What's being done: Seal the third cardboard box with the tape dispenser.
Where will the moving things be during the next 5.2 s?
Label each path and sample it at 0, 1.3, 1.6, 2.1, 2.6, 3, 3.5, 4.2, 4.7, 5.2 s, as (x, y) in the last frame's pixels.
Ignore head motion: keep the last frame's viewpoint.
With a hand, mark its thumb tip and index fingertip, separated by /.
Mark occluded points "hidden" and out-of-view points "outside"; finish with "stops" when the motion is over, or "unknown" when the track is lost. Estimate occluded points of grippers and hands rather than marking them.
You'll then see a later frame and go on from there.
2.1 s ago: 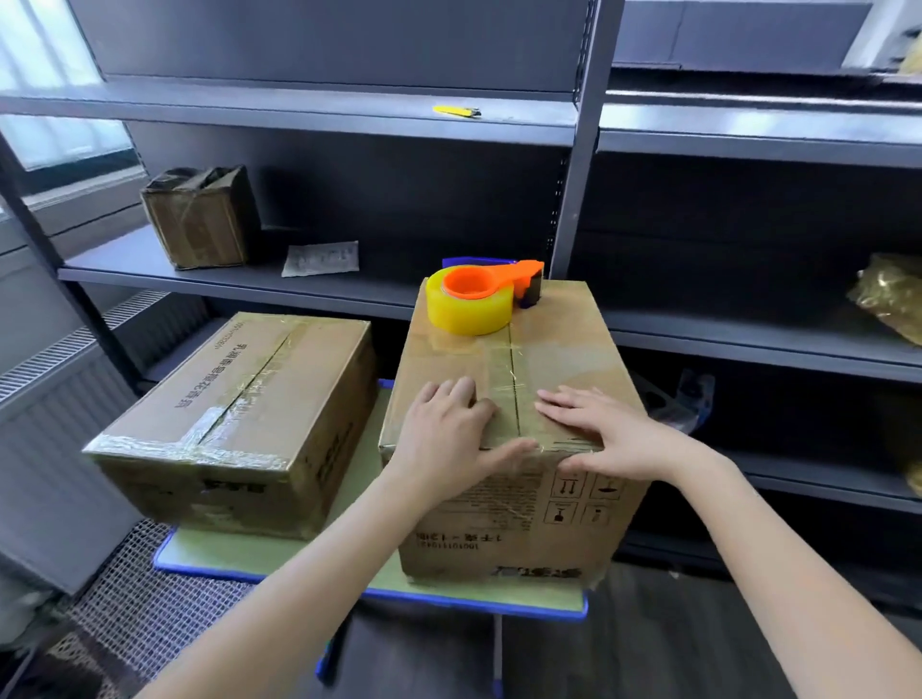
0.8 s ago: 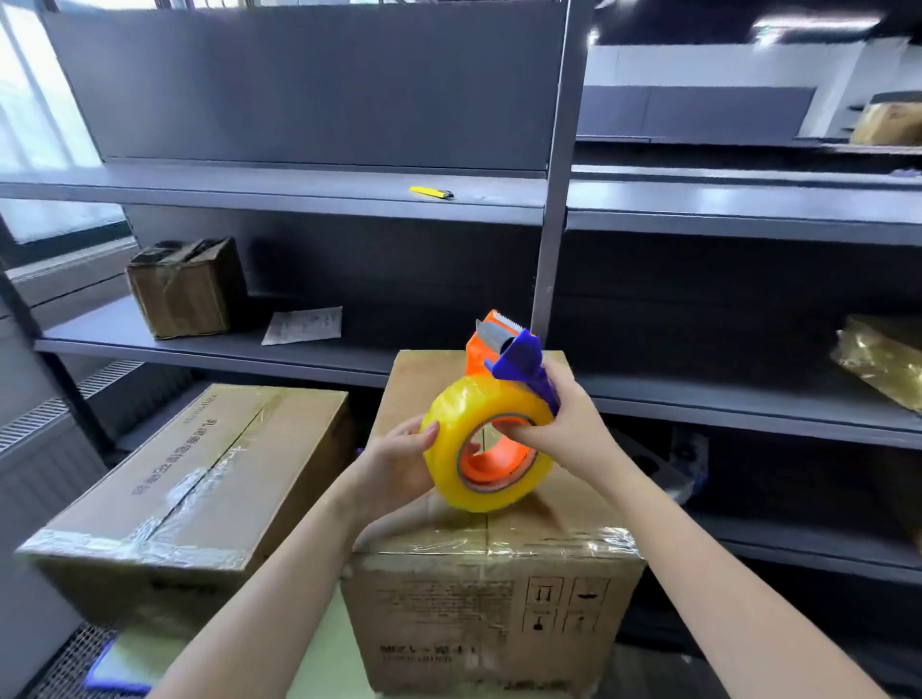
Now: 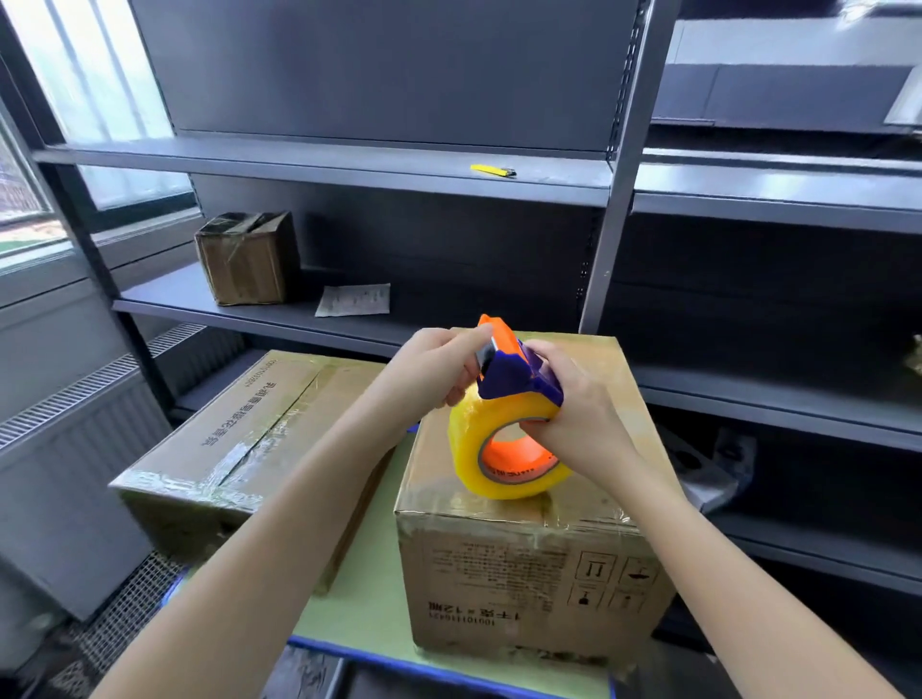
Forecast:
orange and blue tape dispenser with yellow tape roll: (507, 415) (504, 422) (507, 456) (641, 534) (635, 537) (639, 538) (624, 535) (666, 513) (701, 515) (645, 519)
large cardboard box with 84 disinfectant print: (530, 497) (530, 497) (530, 497) (530, 497) (530, 497) (530, 497) (524, 497) (510, 483) (518, 479) (495, 473)
left hand: (488, 324)/(480, 371) (381, 363)/(367, 393) (362, 400)/(339, 434) (371, 466)/(361, 503) (381, 487)/(367, 530) (398, 520)/(382, 556) (474, 524)/(466, 484) (432, 500)/(434, 465) (554, 540)/(516, 471) (508, 511)/(490, 466)
right hand: (509, 414)/(513, 347) (501, 408)/(459, 329) (508, 433)/(455, 351) (607, 489)/(540, 411) (603, 486)/(539, 416) (607, 493)/(542, 420) (591, 474)/(512, 419) (631, 482)/(557, 415) (647, 479)/(574, 413) (609, 480)/(542, 415)

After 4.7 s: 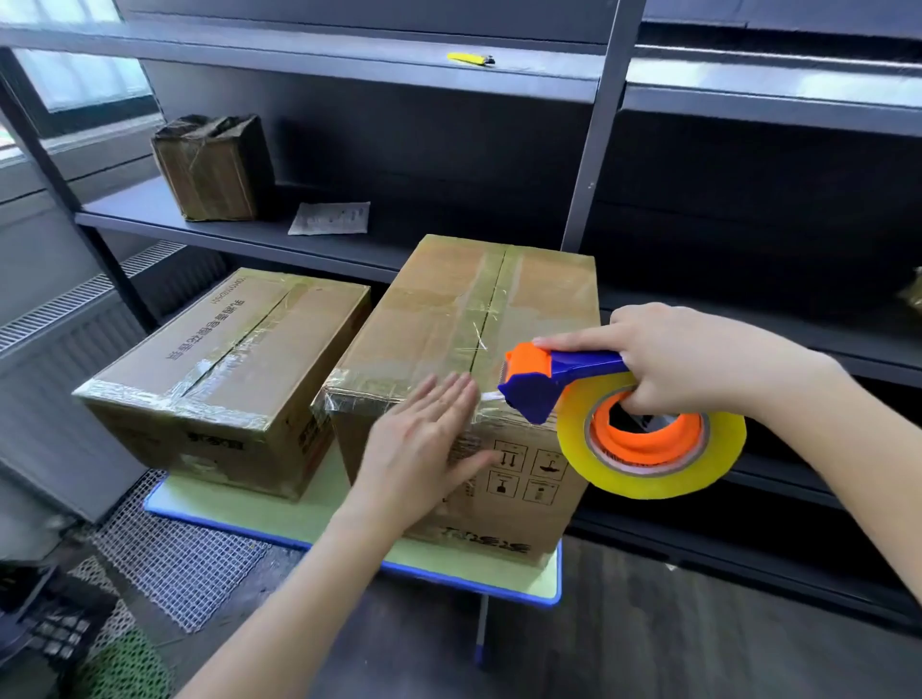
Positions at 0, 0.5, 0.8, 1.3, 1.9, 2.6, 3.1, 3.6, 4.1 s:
orange and blue tape dispenser with yellow tape roll: (628, 418) (570, 426) (583, 431) (674, 431) (740, 460) (734, 464) (746, 493) (681, 493) (670, 501)
large cardboard box with 84 disinfectant print: (470, 392) (447, 387) stops
left hand: (497, 448)/(467, 384) (455, 421)/(442, 379) (455, 423)/(442, 381) (446, 421)/(433, 381) (514, 449)/(474, 377) (566, 441)/(559, 400) (556, 455)/(564, 403) (559, 452)/(568, 406) (576, 430)/(565, 404)
right hand: (591, 389)/(519, 319) (554, 391)/(488, 323) (564, 409)/(503, 330) (659, 422)/(601, 342) (707, 427)/(648, 363) (717, 428)/(650, 359) (732, 439)/(646, 400) (666, 435)/(589, 408) (648, 443)/(579, 430)

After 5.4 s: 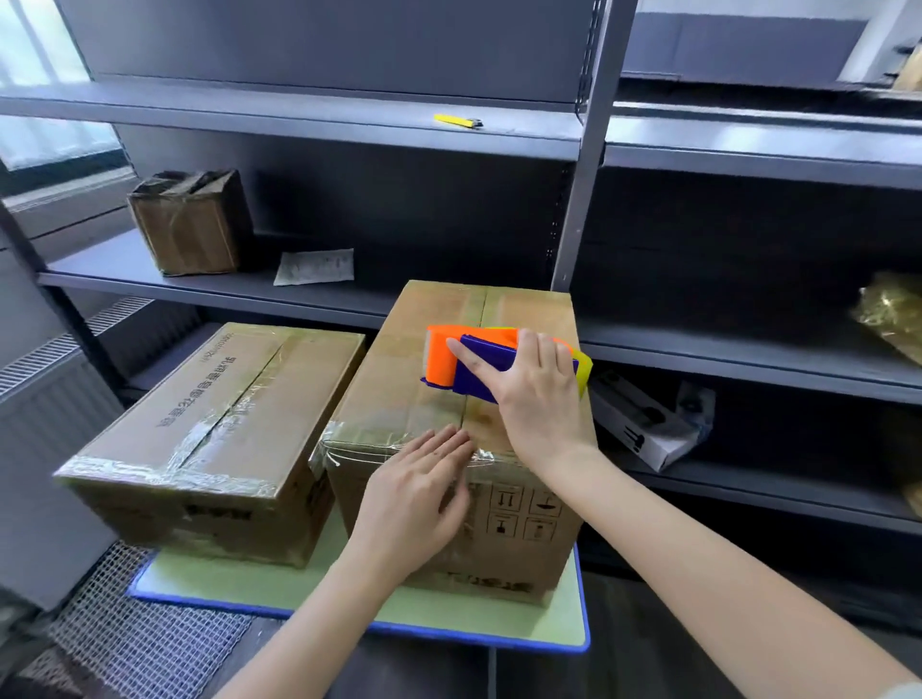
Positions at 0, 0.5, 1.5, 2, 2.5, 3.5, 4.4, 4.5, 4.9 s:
orange and blue tape dispenser with yellow tape roll: (504, 363) (498, 381) stops
left hand: (462, 472)/(472, 450) (434, 469)/(448, 445) (332, 453)/(304, 472) (325, 460)/(319, 449) (409, 455)/(409, 426) (523, 473)/(532, 452) (590, 477)/(589, 457) stops
right hand: (512, 373)/(465, 322) (489, 426)/(461, 376) (349, 449)/(329, 410) (370, 447)/(336, 411) (492, 466)/(434, 430) (562, 490)/(533, 462) (591, 480)/(580, 452) (587, 478)/(576, 453) (586, 475)/(578, 466)

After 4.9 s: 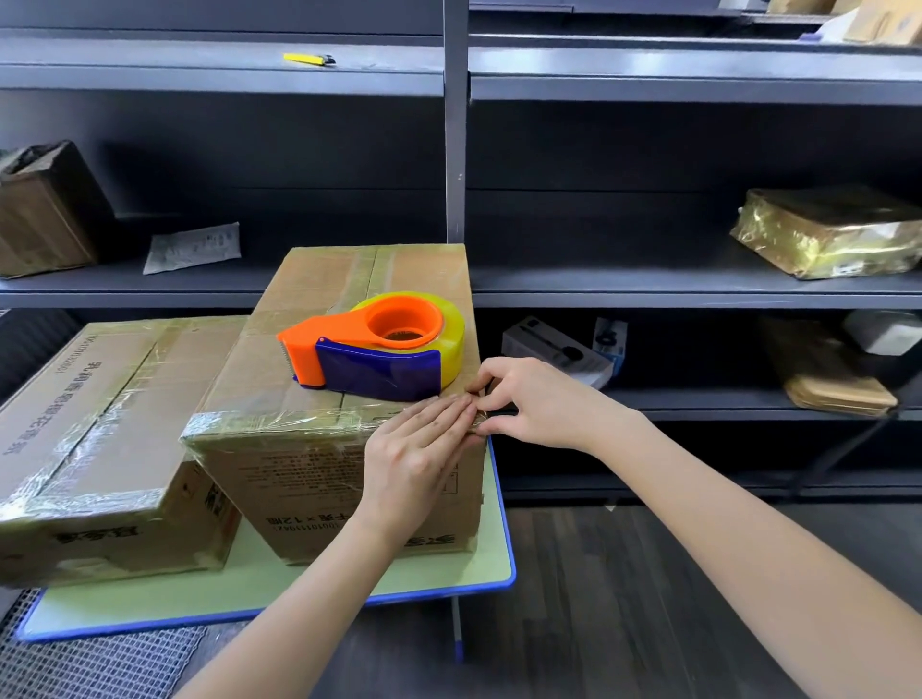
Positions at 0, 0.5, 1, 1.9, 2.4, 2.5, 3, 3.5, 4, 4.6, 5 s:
orange and blue tape dispenser with yellow tape roll: (375, 346) (375, 346) (372, 343) (134, 320) (2, 431) (35, 436) (45, 451) (46, 465) stops
large cardboard box with 84 disinfectant print: (353, 401) (353, 401) (353, 401) (353, 401) (353, 401) (353, 401) (353, 401) (353, 401) (375, 388) (370, 394) (388, 403)
left hand: (477, 426)/(470, 404) (472, 426)/(473, 406) (356, 385)/(350, 404) (139, 345)/(128, 325) (30, 439)/(23, 401) (48, 453)/(44, 403) (71, 467)/(68, 426) (215, 443)/(226, 407) (231, 371)/(242, 323) (442, 404)/(458, 382) (398, 429)/(413, 401)
right hand: (471, 423)/(465, 416) (471, 418)/(464, 414) (368, 373)/(376, 332) (146, 338)/(123, 341) (37, 416)/(14, 368) (64, 441)/(39, 411) (67, 436)/(63, 404) (230, 454)/(229, 374) (265, 394)/(286, 315) (435, 422)/(459, 312) (452, 472)/(479, 375)

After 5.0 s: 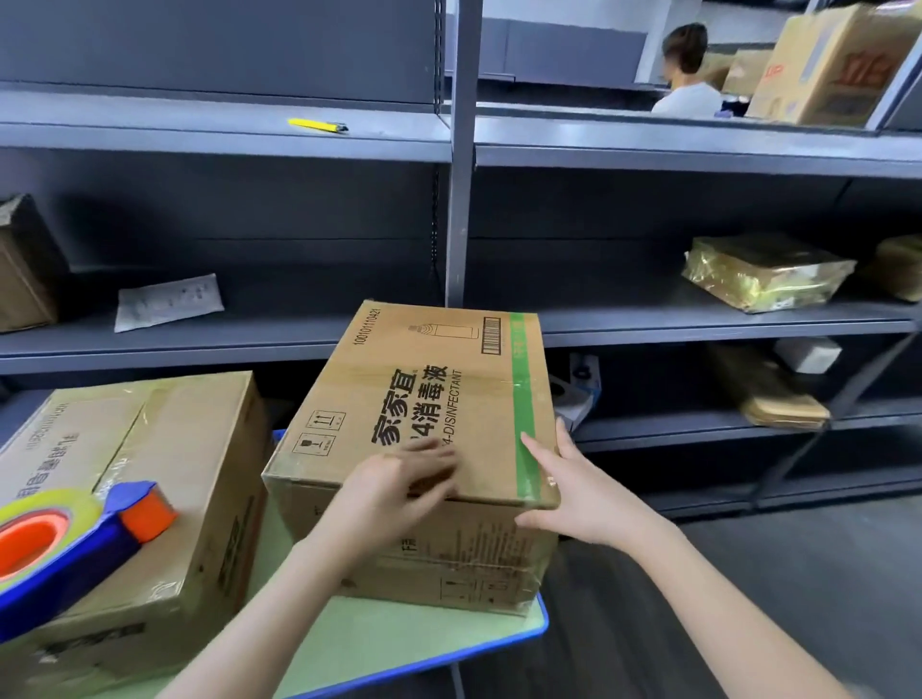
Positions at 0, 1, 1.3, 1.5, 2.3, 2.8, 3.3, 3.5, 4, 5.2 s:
large cardboard box with 84 disinfectant print: (418, 454) (402, 445) (395, 453) (406, 449) (434, 455) (424, 453) (423, 452) (422, 453) (410, 462) (393, 487)
left hand: (458, 482)/(460, 451) (390, 468)/(343, 345) (440, 449)/(438, 376) (402, 458)/(421, 404) (379, 460)/(378, 406) (278, 445)/(331, 415) (259, 456)/(325, 414) (269, 465)/(317, 429) (303, 488)/(336, 452) (402, 508)/(335, 470)
right hand: (507, 520)/(517, 420) (425, 516)/(454, 419) (418, 444)/(442, 355) (434, 420)/(465, 371) (551, 444)/(544, 425) (436, 440)/(429, 404) (316, 468)/(386, 405) (273, 497)/(363, 412) (289, 537)/(345, 433) (445, 510)/(420, 438)

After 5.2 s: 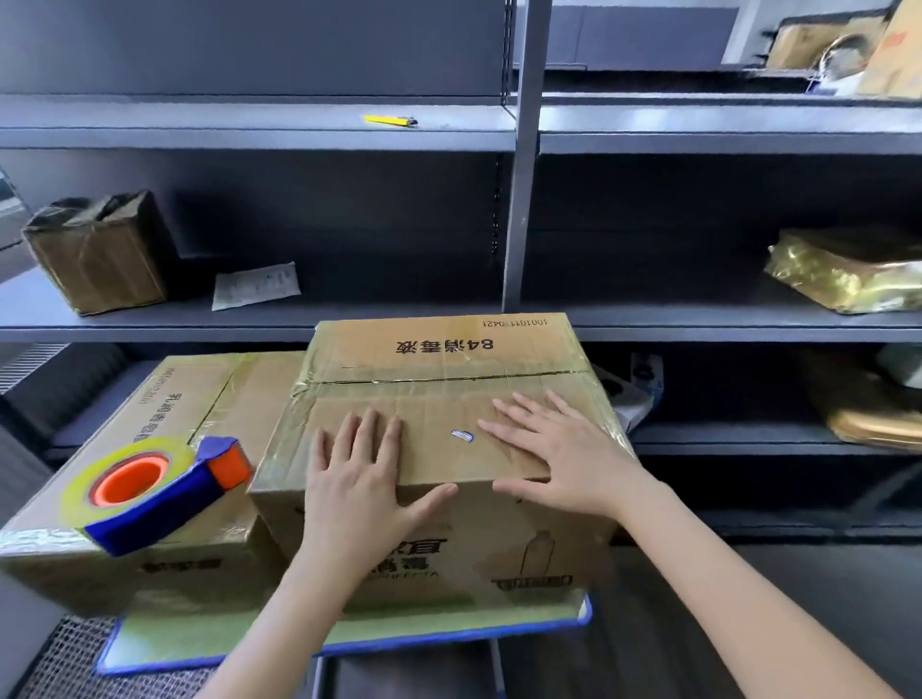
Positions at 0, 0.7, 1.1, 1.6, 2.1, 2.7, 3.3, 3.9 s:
orange and blue tape dispenser with yellow tape roll: (151, 491) (137, 482) (143, 480) (151, 331) (357, 321) (415, 338) (390, 339) (416, 335)
left hand: (452, 475)/(392, 437) (192, 476)/(169, 446) (180, 490)/(152, 486) (219, 377)/(181, 360) (273, 236)/(303, 267) (352, 282)/(362, 299) (302, 320)/(313, 317) (253, 330)/(249, 338)
right hand: (492, 477)/(471, 413) (321, 424)/(295, 371) (285, 421)/(270, 365) (132, 367)/(188, 351) (360, 355)/(369, 298) (413, 362)/(403, 282) (395, 317)/(349, 243) (411, 306)/(348, 258)

